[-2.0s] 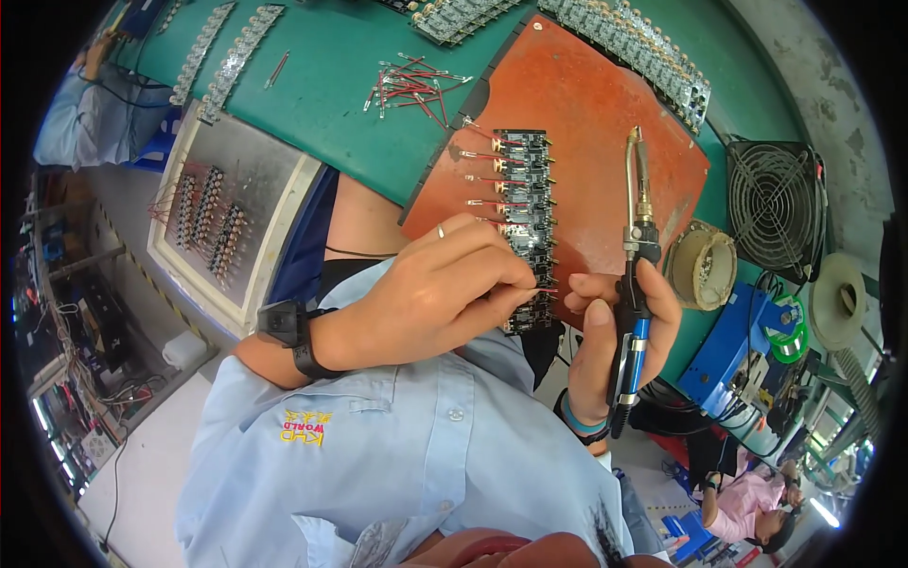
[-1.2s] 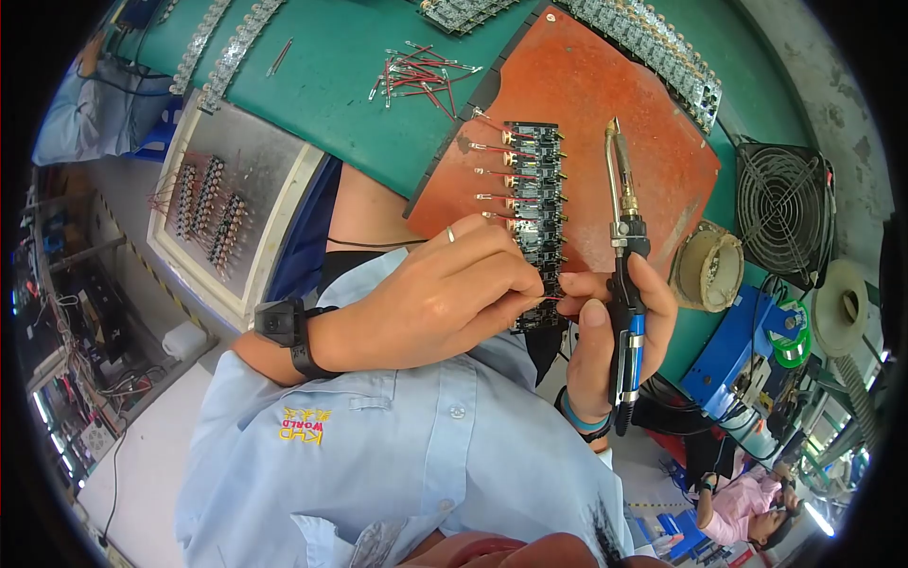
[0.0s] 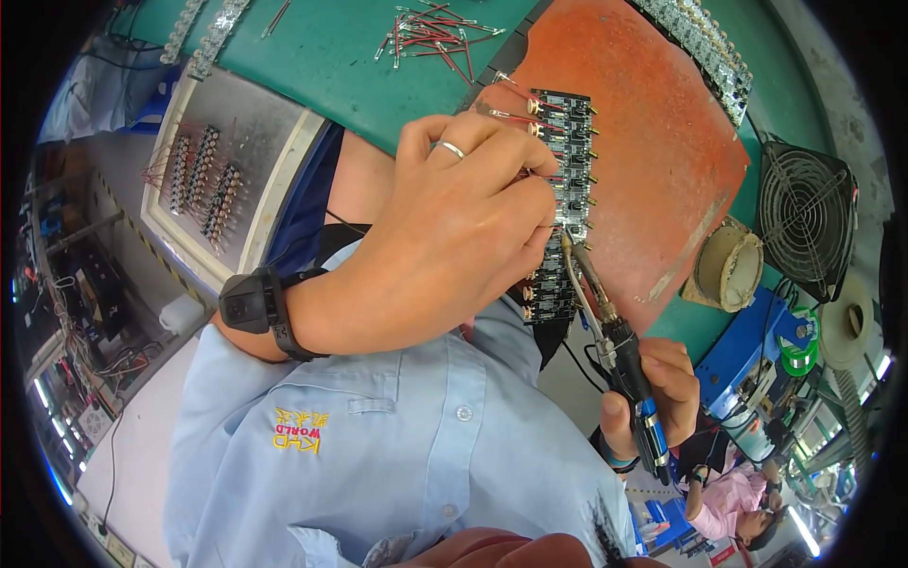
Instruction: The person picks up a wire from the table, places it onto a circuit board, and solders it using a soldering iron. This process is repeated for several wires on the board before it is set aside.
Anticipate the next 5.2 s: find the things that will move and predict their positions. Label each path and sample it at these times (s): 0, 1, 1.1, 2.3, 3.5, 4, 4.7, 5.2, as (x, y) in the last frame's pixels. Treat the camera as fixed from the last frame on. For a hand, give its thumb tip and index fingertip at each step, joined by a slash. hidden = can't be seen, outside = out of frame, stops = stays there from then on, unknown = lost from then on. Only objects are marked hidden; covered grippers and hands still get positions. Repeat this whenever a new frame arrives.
blue and black soldering iron: (621, 348) (680, 315) (680, 313) (711, 296) (725, 277) (712, 267) (710, 280) (676, 263)
short red wire: (553, 227) (549, 236) (547, 232) (554, 181) stops
short red wire: hidden hidden hidden hidden hidden hidden (336, 30) (615, 286)
right hand: (595, 407)/(650, 363) (670, 376)/(709, 326) (671, 371)/(705, 320) (696, 324)/(725, 293) (713, 320)/(735, 261) (714, 323)/(730, 263) (710, 343)/(726, 267) (624, 289)/(676, 247)

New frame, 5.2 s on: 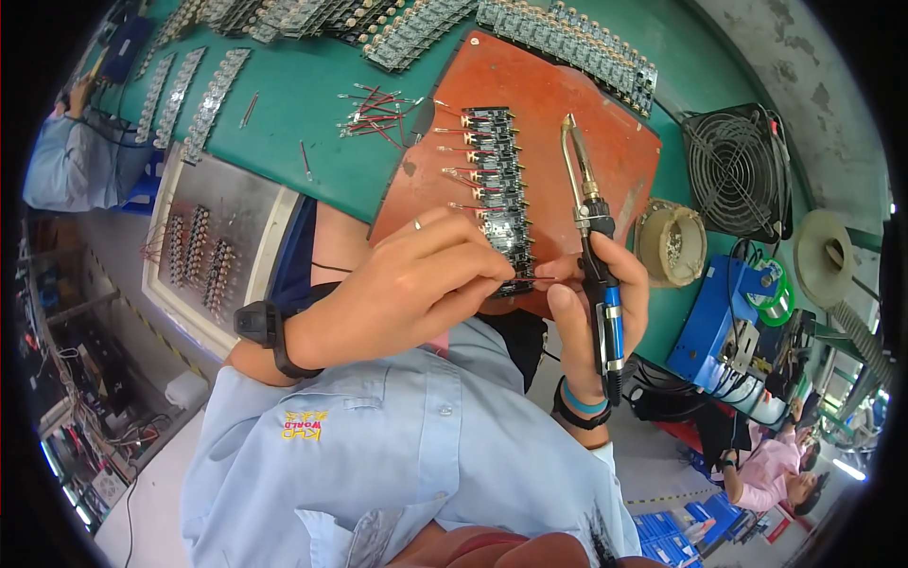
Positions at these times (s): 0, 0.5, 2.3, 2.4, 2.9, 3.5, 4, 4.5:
blue and black soldering iron: (596, 251) (596, 254) hidden (588, 321) (625, 326) (628, 299) (623, 283) (592, 270)
short red wire: (532, 278) (527, 283) (498, 226) (498, 226) (486, 229) (471, 234) stops
short red wire: (305, 159) (305, 159) (305, 159) (305, 159) (305, 159) (305, 159) (406, 222) (530, 305)
left hand: (484, 288)/(499, 272) (504, 288)/(511, 274) (483, 235)/(482, 231) (481, 234)/(481, 230) (484, 231)/(483, 227) (355, 182)/(339, 174) (412, 245)/(415, 227) (507, 313)/(518, 295)

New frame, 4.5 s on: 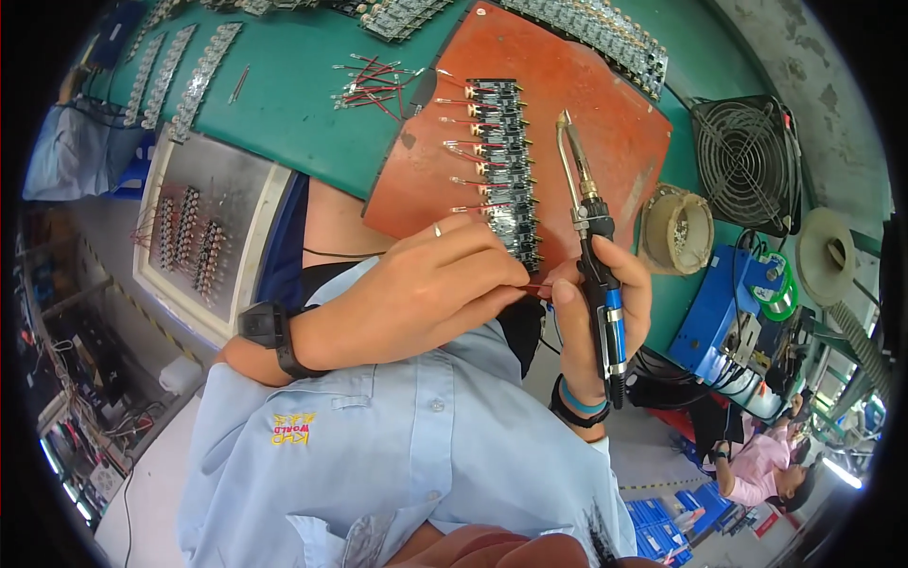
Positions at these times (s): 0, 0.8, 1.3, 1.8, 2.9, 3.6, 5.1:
blue and black soldering iron: (597, 251) (633, 309) (645, 288) (623, 262) (588, 323) (638, 328) (587, 326)
short red wire: (532, 287) (502, 214) (504, 222) (535, 286) (510, 226) (514, 222) (514, 230)
left hand: (507, 295)/(520, 276) (479, 230)/(482, 225) (488, 258)/(495, 248) (494, 295)/(505, 280) (477, 231)/(481, 226) stops
right hand: (554, 289)/(591, 242) (626, 363)/(667, 308) (629, 361)/(668, 289) (612, 336)/(662, 252) (572, 371)/(612, 328) (616, 389)/(659, 333) (568, 376)/(611, 330)

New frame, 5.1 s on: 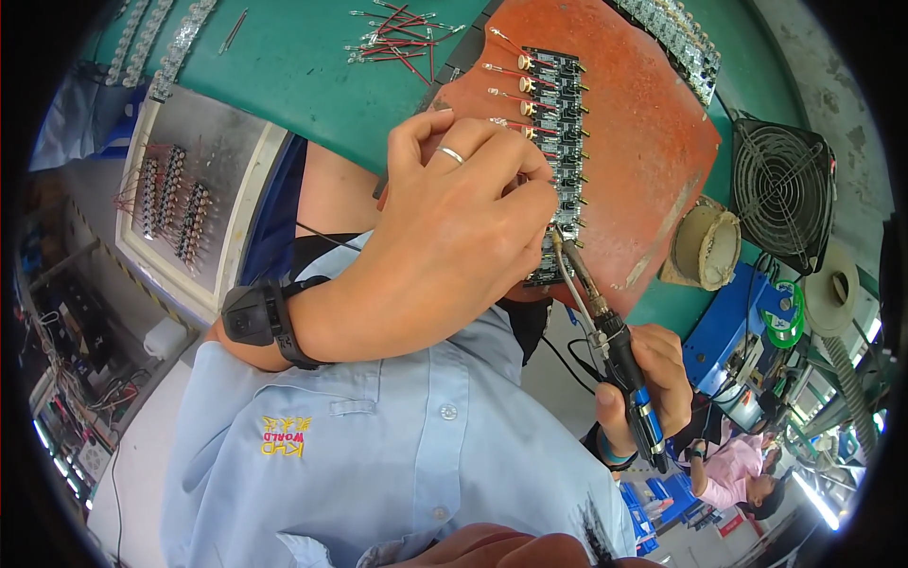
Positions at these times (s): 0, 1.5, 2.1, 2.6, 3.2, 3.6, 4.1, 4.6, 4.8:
blue and black soldering iron: (613, 341) (610, 343) (716, 335) (690, 293) (688, 280) (678, 276) (648, 330) (627, 267) (624, 269)
long circuit board strip with red wires: (559, 163) (559, 163) (559, 163) (557, 142) stops
short red wire: (549, 227) hidden (541, 223) (530, 211) (515, 195) stops
short red wire: (233, 31) (233, 31) (233, 31) (233, 31) (233, 31) (250, 36) (489, 209) (547, 298) (555, 302)
right hand: (587, 392)/(636, 348) (588, 389)/(633, 347) (711, 374)/(713, 337) (691, 351)/(703, 294) (689, 322)/(698, 277) (682, 321)/(692, 272) (630, 391)/(671, 310) (562, 298)/(631, 247) (560, 297)/(626, 249)

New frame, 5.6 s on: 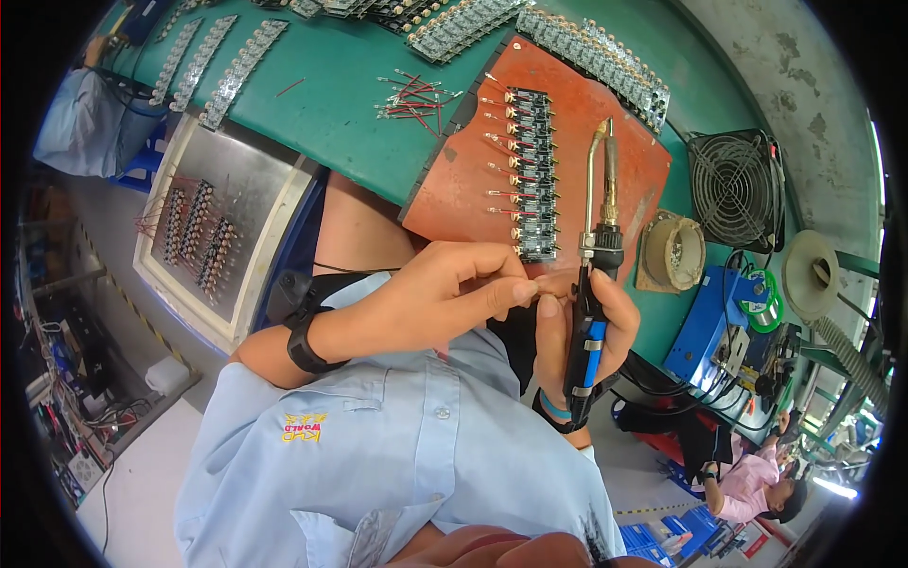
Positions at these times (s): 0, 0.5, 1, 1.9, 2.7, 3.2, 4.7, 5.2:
blue and black soldering iron: (599, 273) (585, 342) (568, 350) (563, 345) (597, 263) (600, 266) (600, 349) (594, 350)
short red wire: (539, 290) (479, 229) (470, 237) (470, 238) (545, 292) (550, 296) (516, 240) (510, 244)
left hand: (524, 299)/(516, 301) (469, 219)/(456, 228) (464, 227)/(442, 241) (460, 231)/(443, 244) (522, 297)/(517, 301) (526, 307)/(520, 303) (500, 237)/(498, 249) (499, 242)/(495, 256)
right hand: (542, 300)/(595, 264) (572, 399)/(618, 334) (548, 397)/(589, 343) (548, 391)/(582, 339) (547, 302)/(597, 247) (549, 303)/(603, 247) (575, 406)/(623, 350) (572, 403)/(619, 349)

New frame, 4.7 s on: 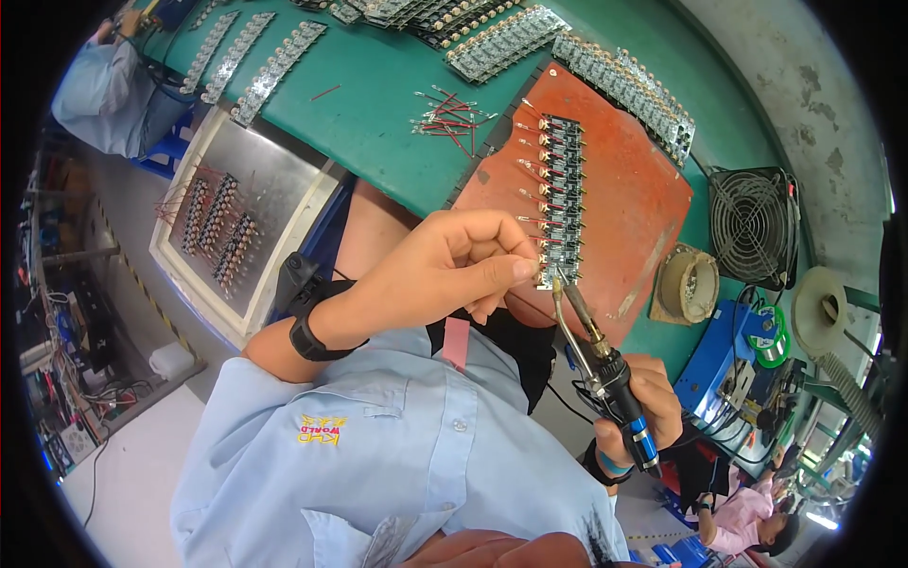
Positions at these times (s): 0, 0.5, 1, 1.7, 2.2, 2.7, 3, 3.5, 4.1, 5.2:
blue and black soldering iron: (613, 376) (608, 377) (609, 374) (615, 298) (619, 298) (599, 383) (591, 383) (593, 385) (648, 338) (610, 293)
short red wire: (546, 268) (541, 272) (541, 271) (563, 321) (561, 317) (539, 271) (535, 271) (535, 274) (559, 295) (559, 328)
left hand: (530, 263)/(526, 274) (528, 267)/(522, 280) (528, 267)/(521, 283) (538, 322)/(548, 310) (543, 320)/(537, 314) (526, 269)/(507, 276) (518, 269)/(502, 279) (519, 275)/(508, 285) (545, 297)/(532, 300) (539, 335)/(534, 322)
right hand: (585, 429)/(635, 379) (582, 427)/(631, 378) (584, 425)/(631, 375) (573, 338)/(619, 293) (573, 341)/(633, 296) (573, 424)/(621, 381) (568, 421)/(611, 384) (570, 420)/(612, 383) (600, 391)/(655, 339) (567, 327)/(617, 267)

